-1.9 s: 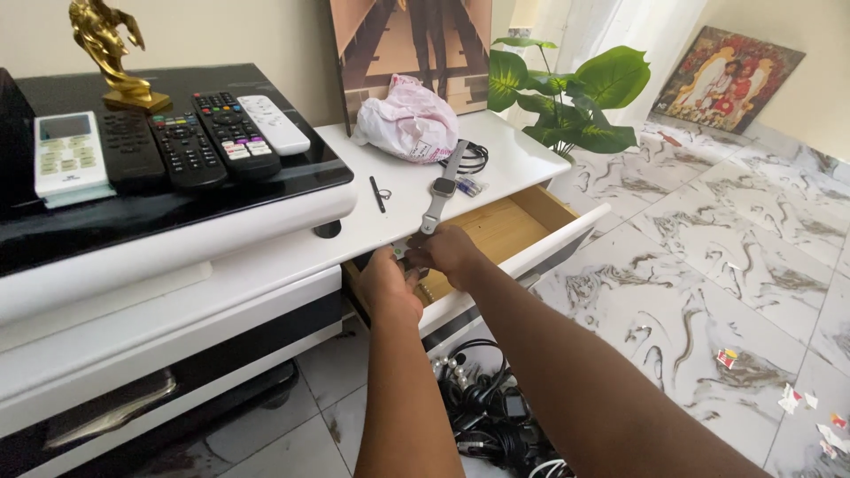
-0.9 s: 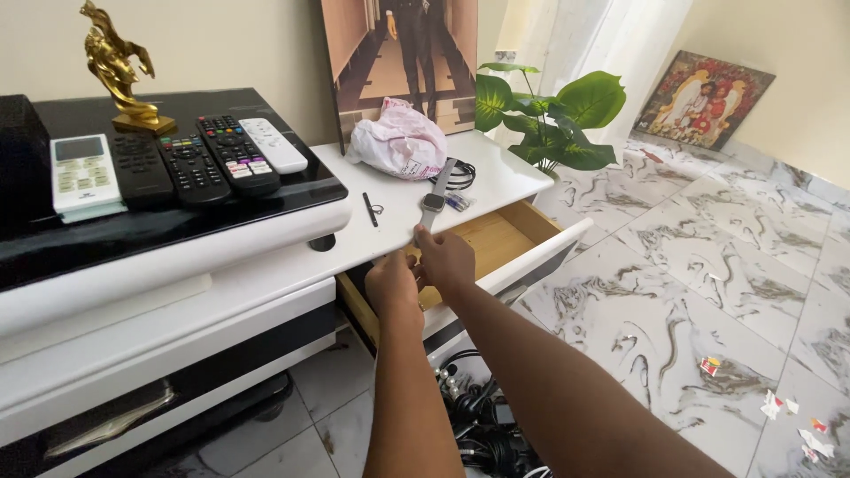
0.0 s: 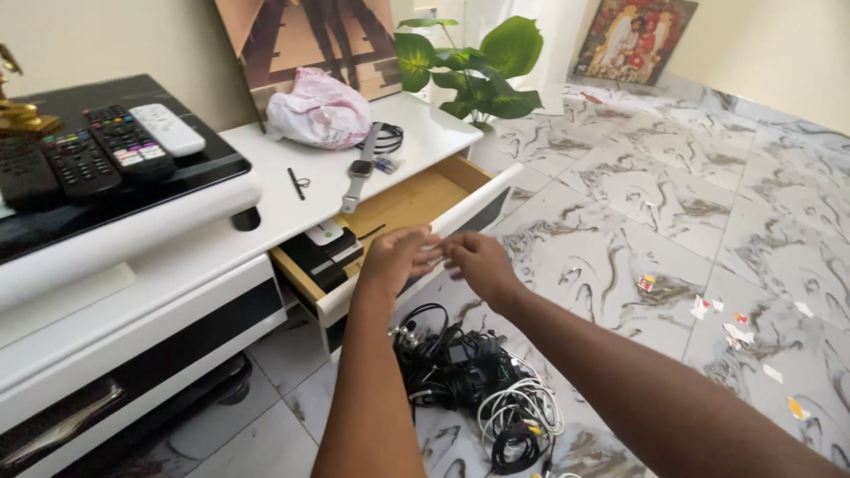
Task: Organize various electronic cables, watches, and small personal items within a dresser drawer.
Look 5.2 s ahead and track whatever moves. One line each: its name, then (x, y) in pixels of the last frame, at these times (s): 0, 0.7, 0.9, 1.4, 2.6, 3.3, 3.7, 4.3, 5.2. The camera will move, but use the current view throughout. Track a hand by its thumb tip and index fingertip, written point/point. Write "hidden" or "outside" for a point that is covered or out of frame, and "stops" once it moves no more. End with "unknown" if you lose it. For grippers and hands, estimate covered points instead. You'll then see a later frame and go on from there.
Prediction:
white charging cable: (521, 405) (521, 405) (521, 405) (505, 373) (509, 277) (496, 265) (497, 302) (510, 283) (507, 197)
tangled bunch of black and white cables: (462, 372) (462, 372) (462, 372) (461, 370) (487, 371) (497, 370) stops
left hand: (421, 232)/(429, 230) (459, 352)/(450, 359) (478, 364)/(469, 362) (498, 360)/(485, 340) (511, 219)/(516, 228) (477, 182)/(489, 192) (501, 242)/(499, 251) (512, 228)/(512, 247) (479, 245)/(453, 243)
right hand: (450, 246)/(442, 249) (543, 393)/(540, 393) (530, 386)/(526, 382) (513, 346)/(509, 346) (508, 336)/(484, 317) (503, 334)/(472, 319) (508, 300)/(501, 303) (506, 308)/(504, 323) (561, 215)/(536, 227)

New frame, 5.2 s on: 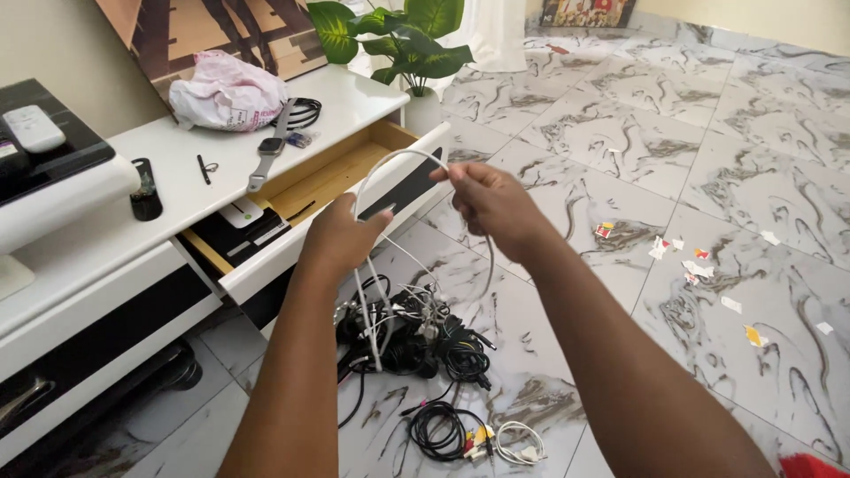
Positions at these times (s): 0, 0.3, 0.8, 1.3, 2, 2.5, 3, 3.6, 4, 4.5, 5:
white charging cable: (396, 157) (400, 146) (367, 16) (363, 51) (437, 199) (476, 169) (468, 192) (380, 214) (415, 237) (414, 213) (409, 206)
left hand: (388, 210)/(369, 212) (368, 146)/(388, 156) (208, 14)/(268, 32) (263, 85)/(298, 100) (422, 225)/(428, 224) (399, 336)/(395, 342) (386, 196)/(387, 207) (371, 194)/(372, 194) (408, 239)/(416, 226) (406, 211)/(412, 215) (397, 211)/(411, 214)
right hand: (453, 168)/(434, 184) (436, 165)/(429, 172) (435, 184)/(431, 200) (427, 208)/(421, 214) (447, 187)/(434, 206) (516, 140)/(496, 154) (428, 207)/(429, 228) (427, 216)/(432, 232) (428, 212)/(435, 222) (430, 207)/(436, 221) (433, 185)/(428, 195)

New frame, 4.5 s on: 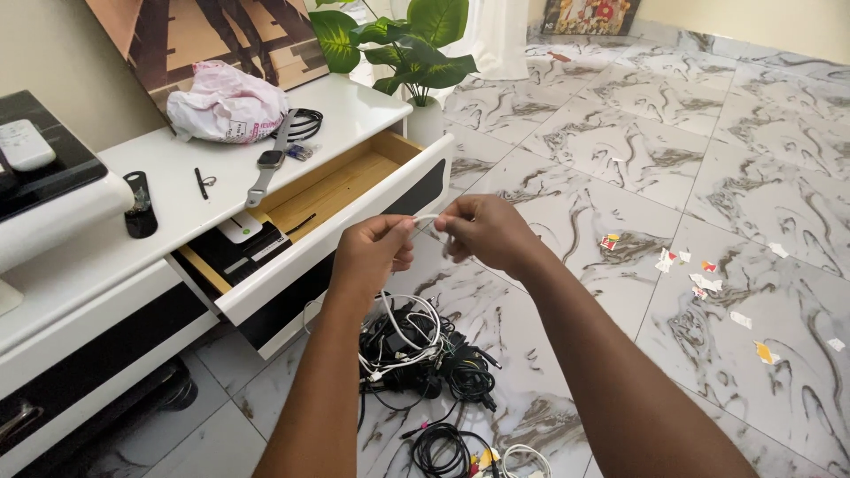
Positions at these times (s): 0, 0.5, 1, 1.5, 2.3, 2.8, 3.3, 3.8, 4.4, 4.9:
white charging cable: (420, 226) (415, 219) (415, 230) (423, 245) (420, 216) (421, 242) (413, 236) (418, 248) (413, 225) (412, 217)
left hand: (412, 224)/(418, 228) (403, 223)/(417, 226) (399, 221)/(406, 224) (427, 231)/(430, 229) (406, 215)/(422, 222) (420, 239)/(411, 247) (414, 224)/(415, 242) (410, 222)/(411, 240) (389, 209)/(412, 234) (389, 212)/(393, 225)
right hand: (437, 220)/(443, 234) (441, 198)/(435, 208) (419, 248)/(422, 256) (429, 238)/(426, 236) (439, 208)/(436, 218) (432, 247)/(439, 226) (420, 230)/(420, 236) (417, 257)/(429, 267) (422, 224)/(421, 233) (416, 229)/(413, 235)

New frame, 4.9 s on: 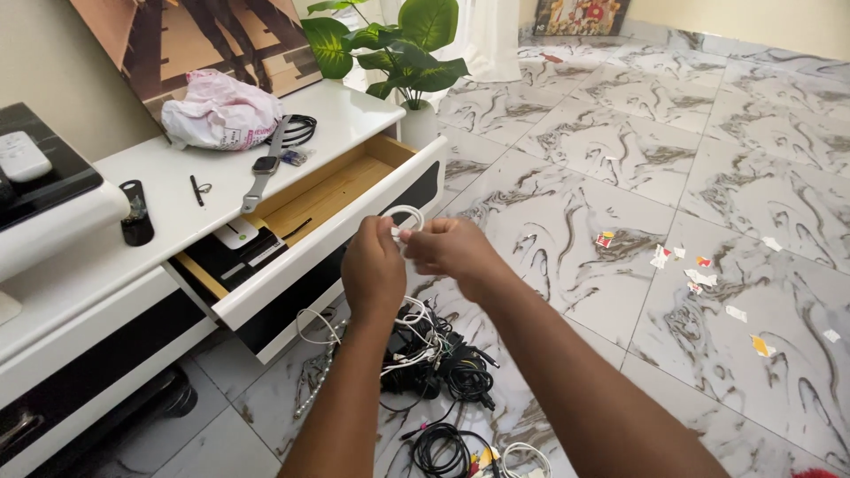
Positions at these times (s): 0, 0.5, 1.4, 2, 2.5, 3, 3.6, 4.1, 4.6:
white charging cable: (402, 222) (407, 227) (400, 215) (408, 233) (420, 241) (422, 266) (408, 227) (408, 249) (403, 219)
left hand: (379, 218)/(384, 230) (394, 215)/(409, 217) (388, 203)/(395, 198) (397, 228)/(402, 224) (410, 249)/(414, 263) (411, 258)/(408, 273) (388, 218)/(409, 230) (401, 229)/(392, 248) (372, 217)/(395, 227)
right hand: (407, 233)/(405, 239) (414, 220)/(409, 228) (416, 208)/(412, 215) (416, 229)/(420, 239) (424, 229)/(423, 232) (421, 252)/(422, 260) (426, 214)/(419, 221) (405, 248)/(409, 259) (414, 216)/(410, 225)

